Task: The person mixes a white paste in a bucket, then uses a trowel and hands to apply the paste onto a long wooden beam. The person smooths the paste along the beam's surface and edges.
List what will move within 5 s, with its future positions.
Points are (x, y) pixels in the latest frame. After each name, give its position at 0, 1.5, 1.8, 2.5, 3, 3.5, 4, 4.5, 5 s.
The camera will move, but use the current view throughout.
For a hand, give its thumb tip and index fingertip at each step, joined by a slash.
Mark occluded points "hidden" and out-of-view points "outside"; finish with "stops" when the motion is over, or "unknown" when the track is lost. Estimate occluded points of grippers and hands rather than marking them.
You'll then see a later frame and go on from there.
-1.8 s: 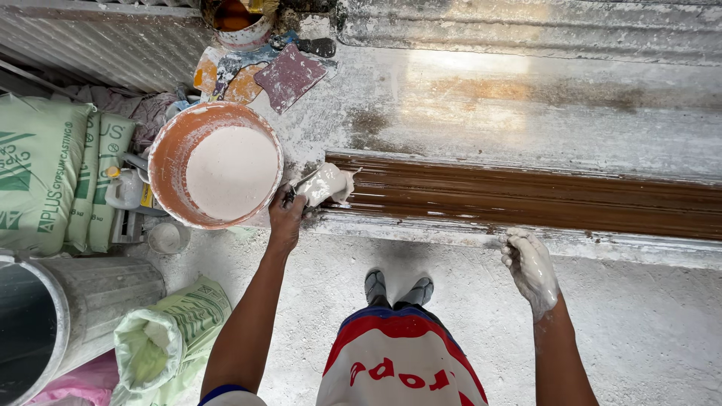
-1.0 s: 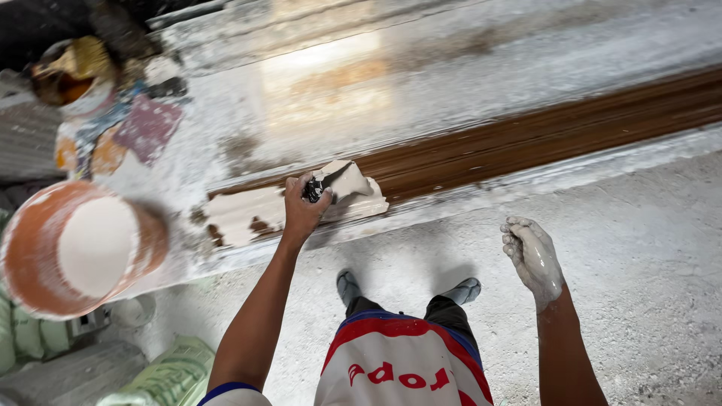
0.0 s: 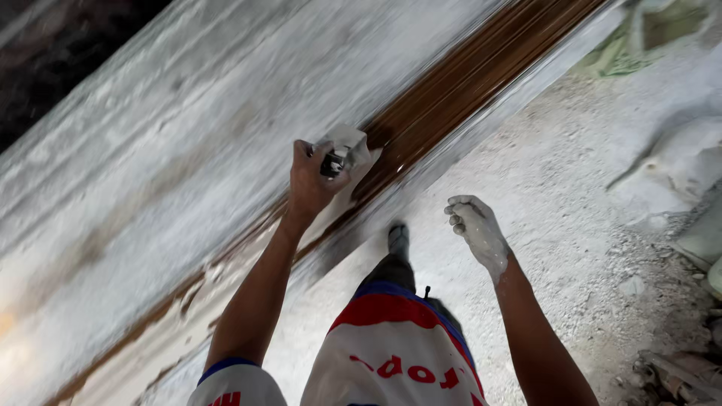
small dark plastic scoop: (341, 152) outside outside (521, 1) (396, 95) (302, 358) outside outside outside
left hand: (347, 169)/(330, 141) (539, 12)/outside (535, 20)/outside (505, 43)/(505, 8) (410, 116)/(381, 103) (318, 362)/(308, 374) outside outside outside
right hand: (456, 205)/(450, 202) (556, 82)/(545, 84) (560, 85)/(549, 84) (559, 85)/(547, 87) (488, 107)/(483, 108) (398, 206)/(392, 208) (320, 296)/(315, 299) (249, 297)/(247, 299) (163, 332)/(175, 331)

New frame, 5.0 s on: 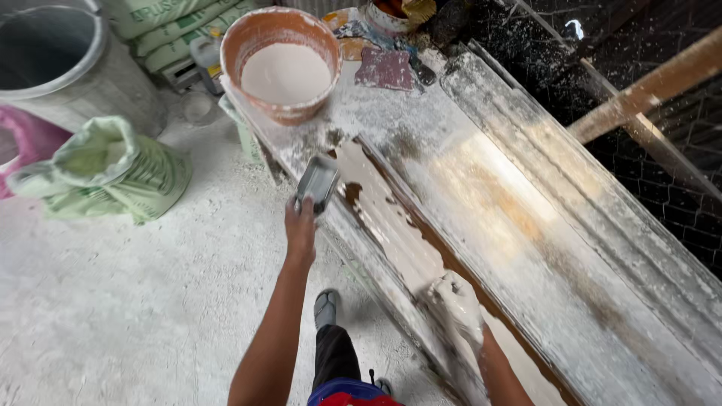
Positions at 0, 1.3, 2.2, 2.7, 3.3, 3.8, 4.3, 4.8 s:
small dark plastic scoop: (317, 183) (327, 139) stops
left hand: (308, 199)/(301, 195) (363, 236)/(338, 215) outside outside outside outside outside outside
right hand: (439, 276)/(435, 284) (363, 227)/(358, 204) outside outside outside outside outside outside

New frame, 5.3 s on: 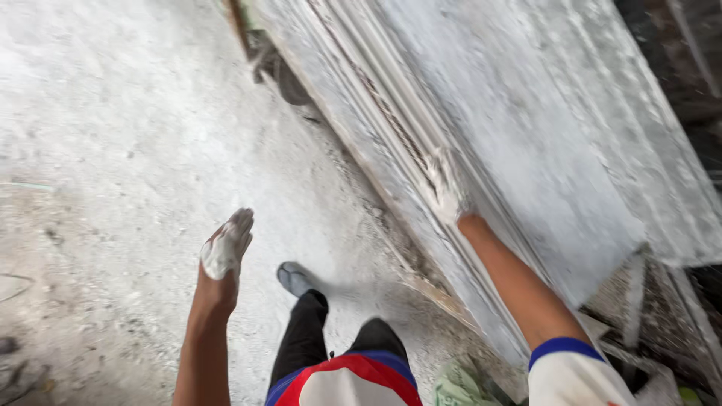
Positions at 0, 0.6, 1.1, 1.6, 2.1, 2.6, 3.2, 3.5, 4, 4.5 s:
left hand: (222, 228)/(241, 209) (147, 133)/(170, 126) outside outside outside outside (243, 88)/(262, 91) (260, 139)/(276, 137) (301, 212)/(316, 205) (334, 284)/(340, 262)
right hand: (424, 182)/(433, 150) (333, 31)/outside outside outside outside outside (391, 134)/(393, 95) (428, 171)/(434, 134) (482, 244)/(488, 209) (532, 342)/(543, 308)

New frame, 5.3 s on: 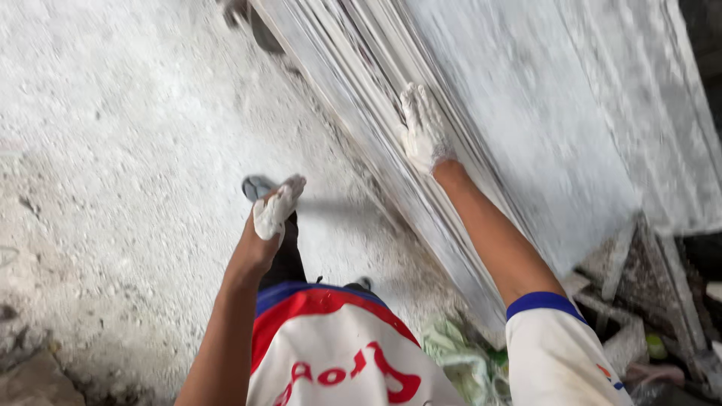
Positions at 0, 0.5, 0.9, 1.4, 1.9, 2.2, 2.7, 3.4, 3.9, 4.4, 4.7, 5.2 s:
left hand: (282, 193)/(296, 177) (105, 90)/(135, 82) outside outside outside outside outside outside outside outside outside outside
right hand: (400, 127)/(410, 88) (302, 1)/outside outside outside outside outside outside outside outside outside outside outside

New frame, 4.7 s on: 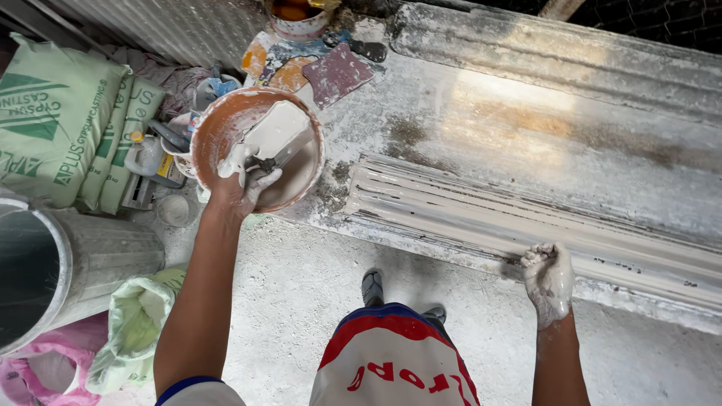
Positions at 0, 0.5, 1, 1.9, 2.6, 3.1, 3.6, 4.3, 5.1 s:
small dark plastic scoop: (276, 135) (375, 162) (362, 177) (351, 181) (370, 184) (493, 190) (717, 248) outside outside
left hand: (249, 145)/(257, 146) (341, 165)/(346, 158) (333, 182)/(336, 172) (324, 189)/(320, 175) (349, 190)/(341, 171) (457, 190)/(455, 169) (655, 237)/(662, 214) outside outside
right hand: (557, 243)/(546, 249) (571, 258)/(559, 260) (546, 249)/(538, 257) (547, 243)/(537, 249) (550, 244)/(540, 251) (627, 269)/(615, 274) outside outside outside

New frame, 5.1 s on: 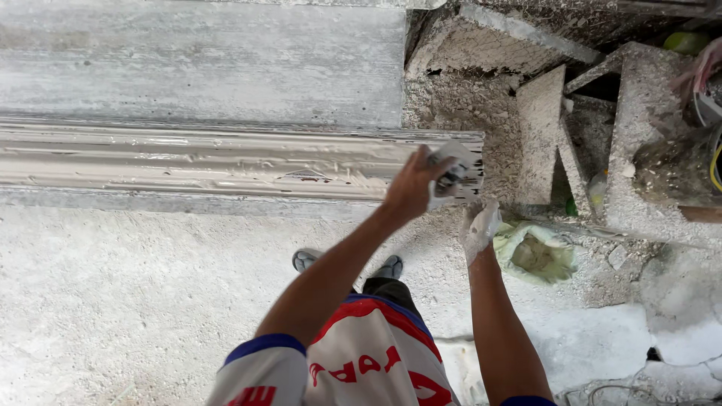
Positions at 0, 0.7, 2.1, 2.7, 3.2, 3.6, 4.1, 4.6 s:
small dark plastic scoop: (453, 169) (373, 175) outside outside outside outside outside outside
left hand: (432, 172)/(456, 158) (357, 179)/(357, 155) outside outside outside outside outside outside
right hand: (491, 192)/(487, 195) (494, 179)/(483, 179) (149, 148)/(143, 152) outside outside outside outside outside

